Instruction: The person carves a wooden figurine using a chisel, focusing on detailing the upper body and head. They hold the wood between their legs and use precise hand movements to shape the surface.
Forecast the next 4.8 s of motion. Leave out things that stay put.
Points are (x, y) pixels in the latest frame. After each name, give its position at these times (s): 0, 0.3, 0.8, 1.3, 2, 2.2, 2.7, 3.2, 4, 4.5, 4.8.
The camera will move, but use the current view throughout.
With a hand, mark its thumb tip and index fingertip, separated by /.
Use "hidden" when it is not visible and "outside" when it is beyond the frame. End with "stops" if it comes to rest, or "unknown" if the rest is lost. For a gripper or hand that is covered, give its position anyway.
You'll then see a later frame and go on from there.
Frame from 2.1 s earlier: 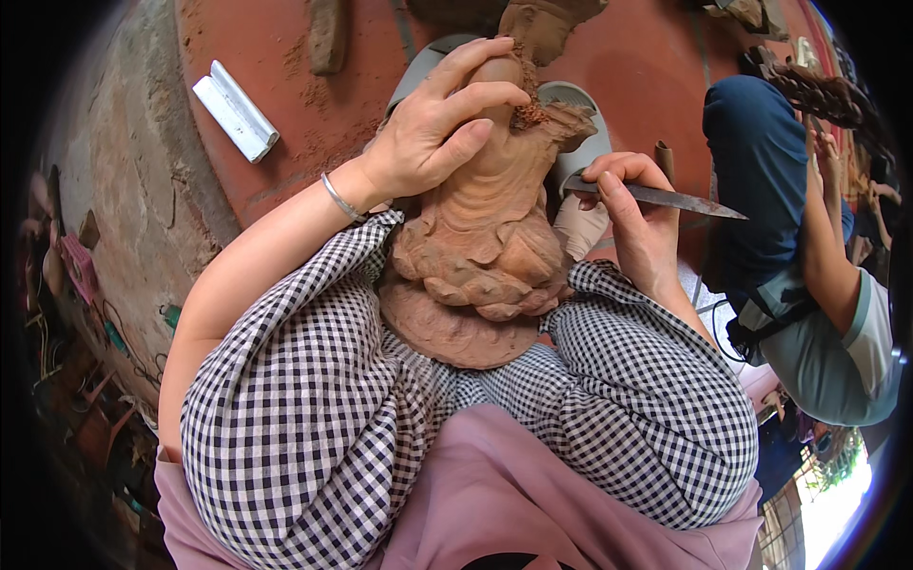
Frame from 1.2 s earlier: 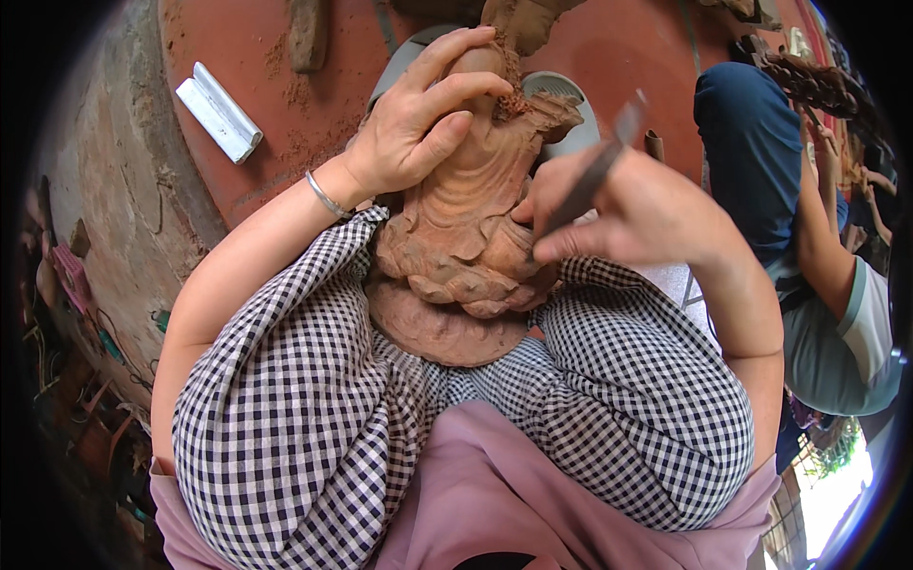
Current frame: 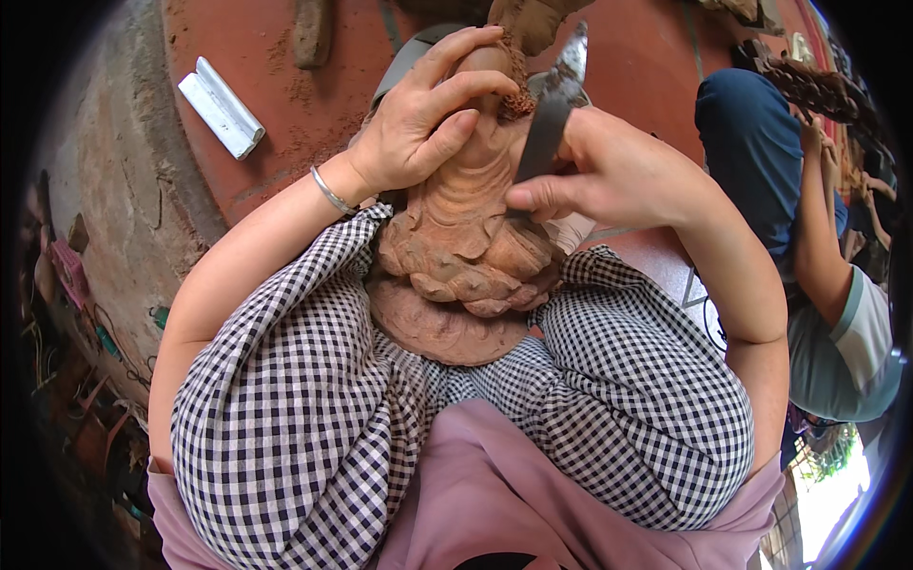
carved wooden Buddha figurine: (469, 197) (468, 198) (475, 183) stops
flat pointed steel carving blade: (551, 120) (550, 119) (622, 116) (657, 103) outside outside outside (577, 19) (529, 17) outside outside
left hand: (479, 118)/(509, 86) (476, 121)/(507, 85) (427, 91)/(446, 89) (427, 101)/(441, 123) (481, 49)/(483, 52) (478, 77)/(477, 72) (491, 57)/(487, 48) (492, 74)/(489, 59) (476, 97)/(476, 86) (468, 62)/(465, 59) (462, 80)/(461, 77)
right hand: (513, 208)/(522, 190) (511, 208)/(524, 188) (564, 145)/(559, 154) (607, 99)/(593, 109) (490, 16)/(491, 24) (483, 45)/(483, 46) (509, 24)/(504, 29) (514, 59)/(503, 55) (481, 74)/(469, 54) (467, 25)/(470, 26) (454, 48)/(484, 30)

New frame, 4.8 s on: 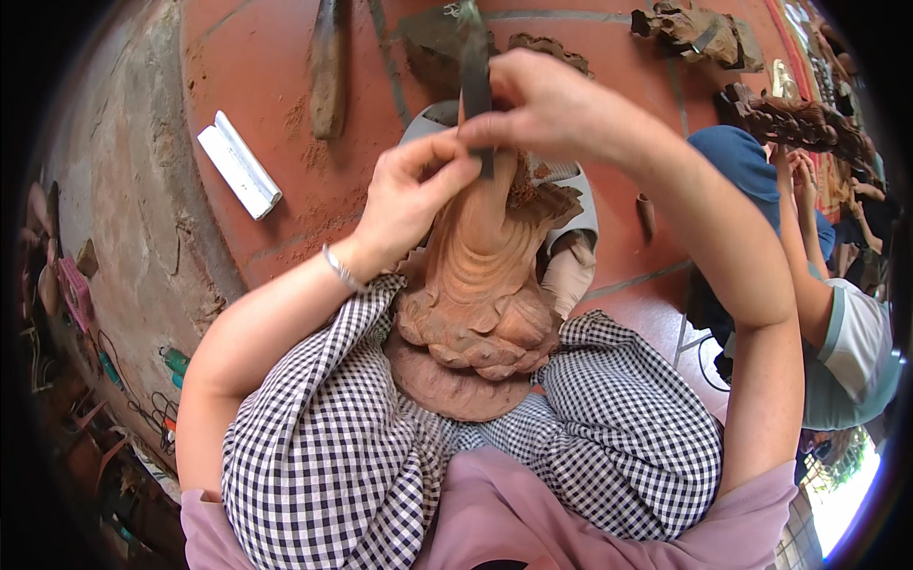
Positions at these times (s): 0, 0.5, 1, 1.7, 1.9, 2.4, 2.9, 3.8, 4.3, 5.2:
carved wooden Buddha figurine: (482, 256) (481, 253) (479, 255) (485, 243) (483, 237) (466, 253) (473, 252) (468, 253) stops
flat pointed steel carving blade: (475, 88) (474, 53) (471, 75) (595, 32) (583, 28) (518, 5) (579, 73) (492, 69) (461, 61) (513, 82)
dark wooden support block: (434, 48) (434, 48) (434, 48) (480, 41) (466, 41) (528, 84) hidden hidden hidden hidden
left hand: (470, 167)/(469, 162) (478, 114)/(480, 114) (481, 139)/(485, 142) (448, 37)/outside (446, 69)/(452, 0) (461, 93)/(467, 27) (462, 86)/(473, 89) (451, 135)/(447, 129) (436, 125)/(438, 131) (453, 128)/(445, 135)
right hand: (464, 140)/(489, 118) (464, 85)/(484, 84) (463, 109)/(485, 104) (571, 29)/(556, 34) (556, 28)/(543, 34) (482, 19)/(473, 26) (524, 88)/(518, 92) (456, 104)/(463, 106) (439, 99)/(449, 100) (477, 107)/(480, 119)

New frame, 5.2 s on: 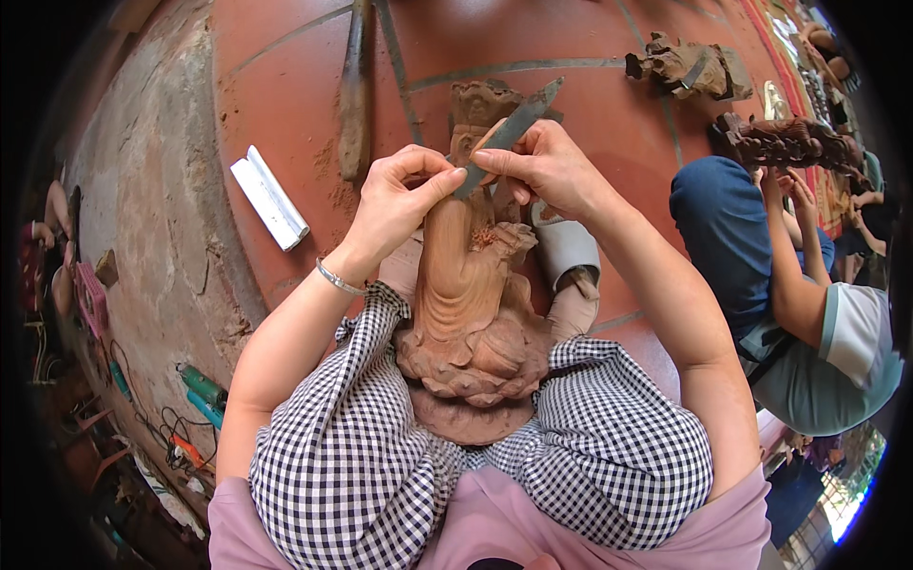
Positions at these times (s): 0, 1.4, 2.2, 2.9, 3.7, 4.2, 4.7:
flat pointed steel carving blade: (508, 134) (499, 136) (494, 127) (482, 124) (469, 111) (481, 115) (461, 106)
left hand: (458, 175)/(452, 182) (462, 184)/(456, 185) (459, 171)/(451, 180) (453, 166)/(454, 172) (450, 159)/(454, 168) (450, 163)/(451, 173) (443, 159)/(448, 169)
right hand: (477, 157)/(481, 167) (476, 156)/(484, 164) (471, 147)/(484, 151) (459, 143)/(471, 146) (447, 137)/(463, 137) (455, 137)/(470, 143) (446, 133)/(462, 142)

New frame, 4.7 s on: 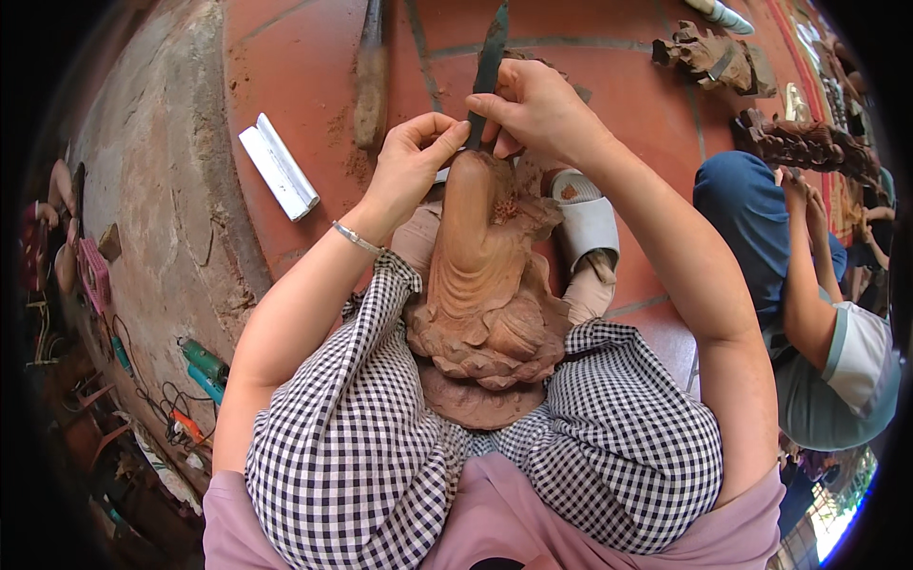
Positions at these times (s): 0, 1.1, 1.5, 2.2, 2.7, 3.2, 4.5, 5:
flat pointed steel carving blade: (488, 74) (479, 73) (506, 81) (541, 103) (571, 149) (569, 130) (565, 148) (568, 140)
left hand: (465, 128)/(469, 140) (465, 125)/(471, 136) (476, 134)/(473, 143) (488, 143)/(475, 148) (496, 153)/(482, 147) (501, 152)/(487, 146) (489, 169)/(480, 165) (493, 171)/(483, 161)
right hand: (471, 101)/(487, 112) (466, 98)/(487, 110) (481, 99)/(500, 116) (512, 119)/(513, 131) (516, 148)/(514, 148) (517, 152)/(522, 148) (509, 173)/(509, 166) (506, 174)/(507, 167)

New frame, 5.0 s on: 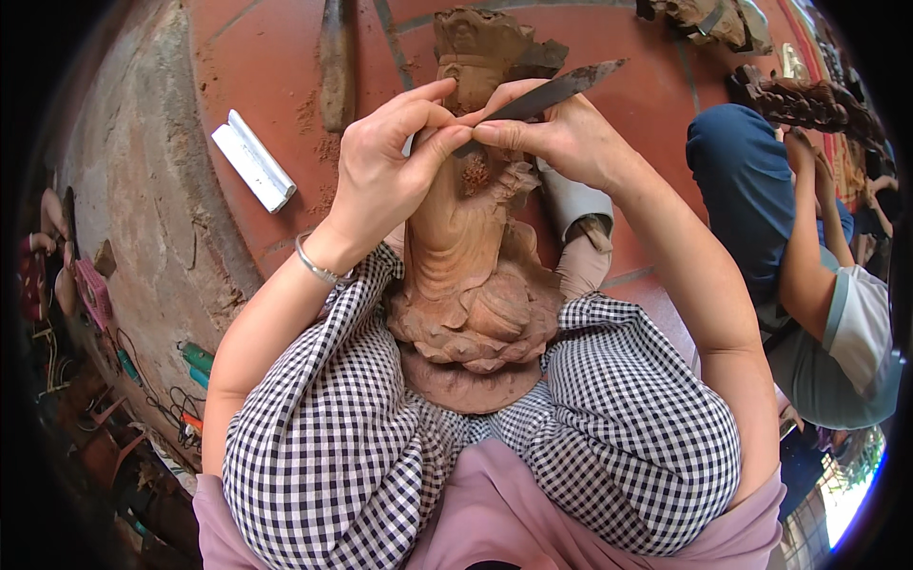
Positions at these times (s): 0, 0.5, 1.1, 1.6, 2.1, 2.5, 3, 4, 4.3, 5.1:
carved wooden Buddha figurine: (464, 235) (462, 239) (462, 239) (462, 239) (461, 244) (461, 232) (460, 235) (489, 225) (500, 220) (481, 211)
flat pointed steel carving blade: (542, 98) (551, 104) (518, 86) (510, 89) (496, 134) (600, 81) (577, 175) (596, 250) (603, 238) (574, 198)
left hand: (462, 140)/(451, 130) (446, 146)/(442, 138) (440, 155)/(435, 149) (433, 158)/(430, 152) (437, 179)/(429, 174) (379, 129)/(394, 128) (421, 165)/(449, 187) (452, 239)/(483, 176) (474, 257)/(465, 179) (476, 255)/(421, 183)
right hand: (475, 140)/(479, 134) (466, 142)/(473, 136) (457, 151)/(459, 132) (448, 150)/(447, 134) (448, 173)/(442, 151) (545, 65)/(534, 80) (530, 149)/(514, 147) (570, 246)/(557, 248) (590, 232)/(574, 236) (566, 196)/(548, 201)

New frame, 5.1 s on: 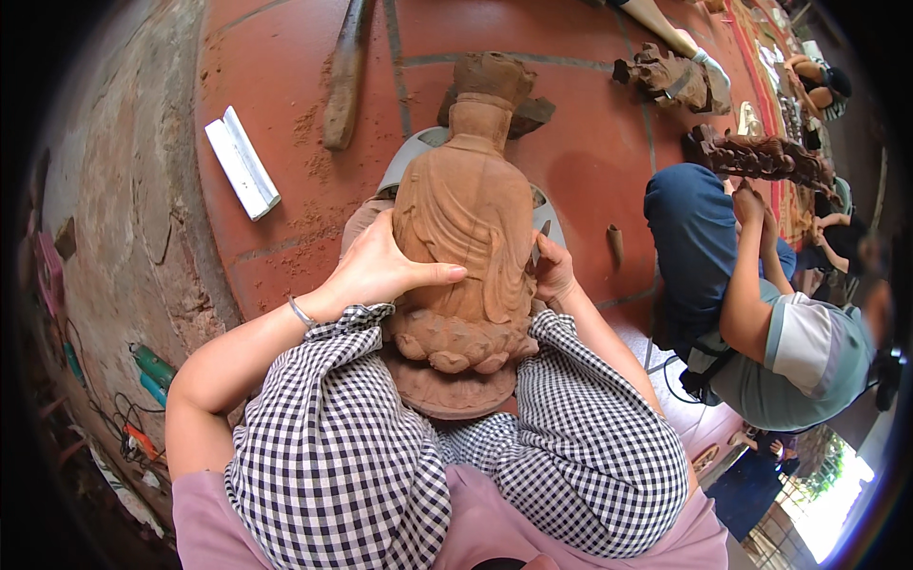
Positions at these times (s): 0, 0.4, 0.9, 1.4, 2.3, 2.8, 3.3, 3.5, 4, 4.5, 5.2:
carved wooden Buddha figurine: (465, 239) (474, 240) (478, 242) (467, 242) (472, 239) (475, 240) (477, 257) (474, 248) (470, 250) (461, 249) (462, 258)
flat pointed steel carving blade: (542, 237) (571, 235) (570, 243) (570, 235) (605, 259) (606, 192) (545, 152) (543, 118) (484, 121) (485, 132) (465, 117)
left hand: (462, 278)/(410, 209) (464, 267)/(409, 203) (473, 270)/(416, 193) (413, 198)/(421, 207) (414, 160)/(437, 180) (419, 150)/(423, 133) (507, 176)/(504, 162) (505, 145)/(496, 144) (494, 131)/(477, 136) (483, 123)/(465, 132) (465, 124)/(451, 135)
right hand: (536, 234)/(519, 237) (569, 229)/(550, 236) (566, 239)/(543, 239) (559, 227)/(537, 226) (547, 257)/(549, 262) (546, 195)/(546, 193) (504, 194)/(511, 176) (511, 172)/(519, 168) (477, 169)/(497, 159) (468, 167)/(489, 157) (457, 181)/(471, 153)

